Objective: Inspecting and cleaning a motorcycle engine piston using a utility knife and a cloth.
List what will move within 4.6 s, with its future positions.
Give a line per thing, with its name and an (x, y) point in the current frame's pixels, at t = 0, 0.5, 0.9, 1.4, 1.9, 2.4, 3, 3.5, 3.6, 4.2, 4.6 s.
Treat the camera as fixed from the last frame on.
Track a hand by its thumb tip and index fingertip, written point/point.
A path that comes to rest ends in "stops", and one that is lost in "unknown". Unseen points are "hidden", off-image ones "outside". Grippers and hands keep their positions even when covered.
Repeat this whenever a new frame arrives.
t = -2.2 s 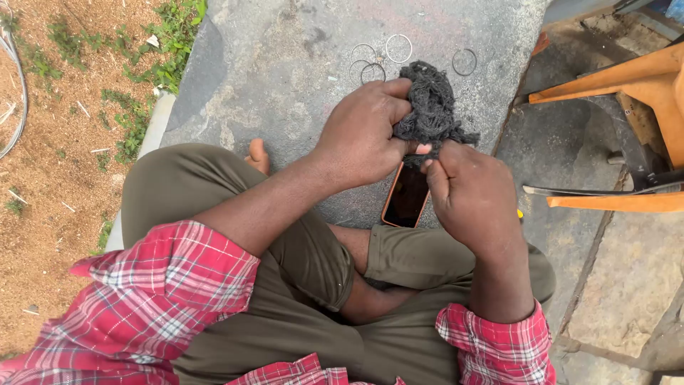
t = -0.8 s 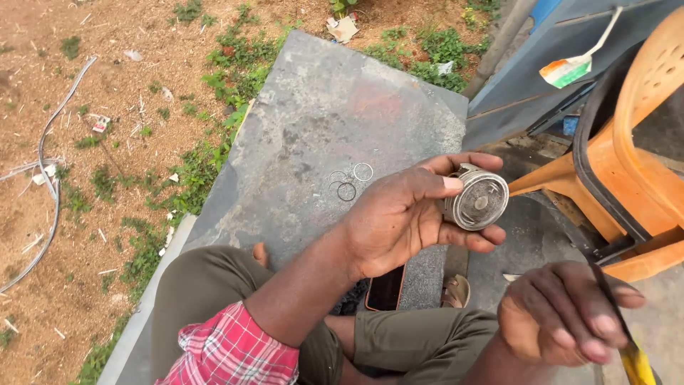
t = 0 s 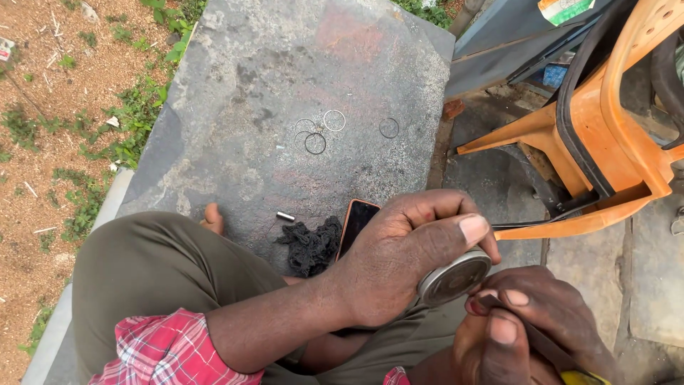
metal engine piston: (453, 276) (445, 272) (455, 281) (442, 252) (441, 257) (438, 263) (456, 274) (466, 281) (457, 282) (454, 295) (447, 294)
yellow utility knife: (566, 369) (541, 367) (550, 363) (563, 360) (567, 358) (564, 361) (547, 365) (555, 375) (549, 373) (538, 379) (542, 377)
left hand: (472, 221)/(479, 268) (460, 217)/(466, 256) (475, 233)/(467, 265) (483, 253)/(474, 264) (489, 264)/(469, 264) (480, 267)/(473, 256) (468, 271)/(470, 262) (466, 275)/(468, 265) (452, 271)/(459, 264) (447, 269)/(460, 267) (442, 268)/(452, 272)
right hand: (503, 309)/(509, 295) (486, 295)/(494, 296) (499, 300)/(497, 289) (505, 299)/(502, 299) (498, 297)/(500, 295) (493, 299)/(487, 295) (486, 295)/(485, 285) (485, 307)/(497, 296) (482, 309)/(496, 296) (476, 314)/(484, 300) (476, 313)/(486, 298)

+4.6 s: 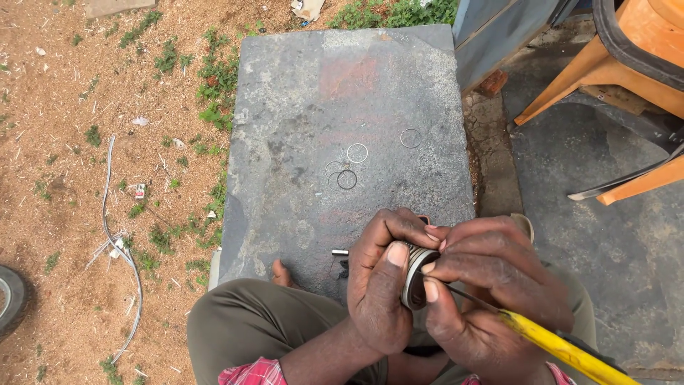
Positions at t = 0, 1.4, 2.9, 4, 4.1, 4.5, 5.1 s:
metal engine piston: (417, 273) (393, 233) (464, 226) (417, 229) (414, 228) stops
yellow utility knife: (543, 338) (546, 302) (566, 257) (494, 317) (498, 323) stops
left hand: (396, 250)/(427, 252) (391, 234)/(396, 212) (477, 252)/(457, 205) (402, 224)/(427, 195) (401, 226)/(428, 195) (401, 234)/(429, 198) (407, 238)/(427, 197)
right hand: (426, 282)/(439, 267) (437, 258)/(454, 248) (514, 187)/(499, 151) (462, 270)/(479, 257) (465, 288)/(480, 272) (474, 289)/(498, 272) (476, 287)/(496, 277)

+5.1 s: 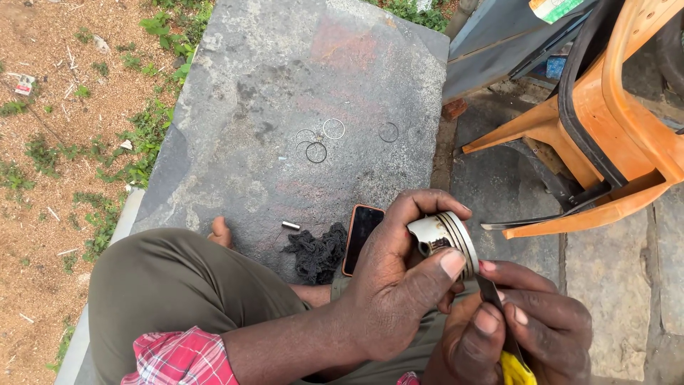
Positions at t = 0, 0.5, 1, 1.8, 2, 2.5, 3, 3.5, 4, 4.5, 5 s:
metal engine piston: (445, 242) (441, 244) (443, 238) (429, 231) (426, 231) (433, 229) (437, 222) (440, 218) (456, 216) (455, 224) (455, 212)
yellow utility knife: (513, 358) (501, 354) (496, 350) (486, 346) (483, 344) (489, 337) (501, 342) (508, 338) (509, 336) (515, 335) (511, 340)
left hand: (451, 255)/(462, 213) (448, 252)/(465, 223) (453, 252)/(465, 214) (429, 226)/(452, 205) (421, 216)/(447, 203) (433, 221)/(454, 204) (449, 240)/(453, 194) (455, 248)/(441, 180) (466, 253)/(461, 180) (469, 259)/(467, 191) (464, 251)/(461, 177)
right hand: (490, 316)/(517, 311) (474, 316)/(493, 297) (475, 298)/(505, 293) (467, 290)/(491, 283) (451, 288)/(478, 277) (461, 273)/(479, 272) (472, 278)/(488, 275) (478, 265)/(489, 269) (486, 263)/(494, 269) (493, 252)/(496, 264) (493, 270)/(499, 273)

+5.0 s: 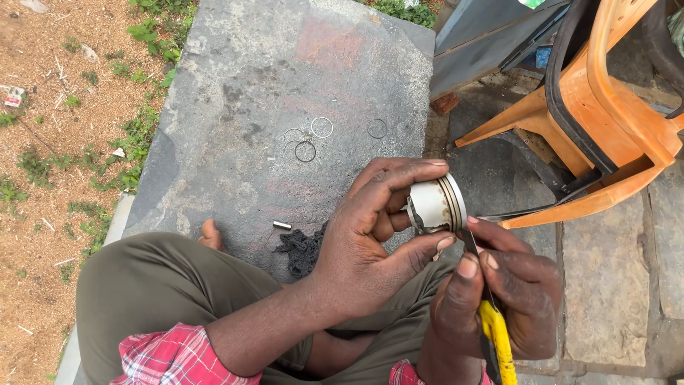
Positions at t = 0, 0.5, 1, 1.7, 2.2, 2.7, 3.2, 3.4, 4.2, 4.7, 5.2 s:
metal engine piston: (436, 204) (437, 193) (434, 200) (426, 197) (431, 206) (423, 197) (427, 196) (424, 195) (425, 205) (419, 200) (439, 207)
yellow utility knife: (495, 329) (485, 318) (494, 318) (481, 322) (483, 325) (480, 318) (478, 318) (480, 318) (485, 320) (484, 315) (509, 310)
left hand: (447, 243)/(441, 168) (434, 223)/(440, 175) (443, 239)/(438, 164) (427, 223)/(424, 166) (421, 204)/(441, 171) (419, 206)/(431, 177) (417, 198)/(424, 145) (430, 224)/(433, 159) (402, 188)/(446, 202) (389, 178)/(432, 218) (450, 248)/(441, 164)
right hand: (475, 261)/(483, 263) (464, 243)/(473, 244) (475, 246)/(479, 250) (458, 245)/(465, 249) (460, 261)/(472, 260) (456, 254)/(467, 254) (455, 250)/(464, 250) (454, 252)/(465, 252) (451, 255)/(462, 254) (446, 254)/(455, 247) (469, 234)/(472, 235)

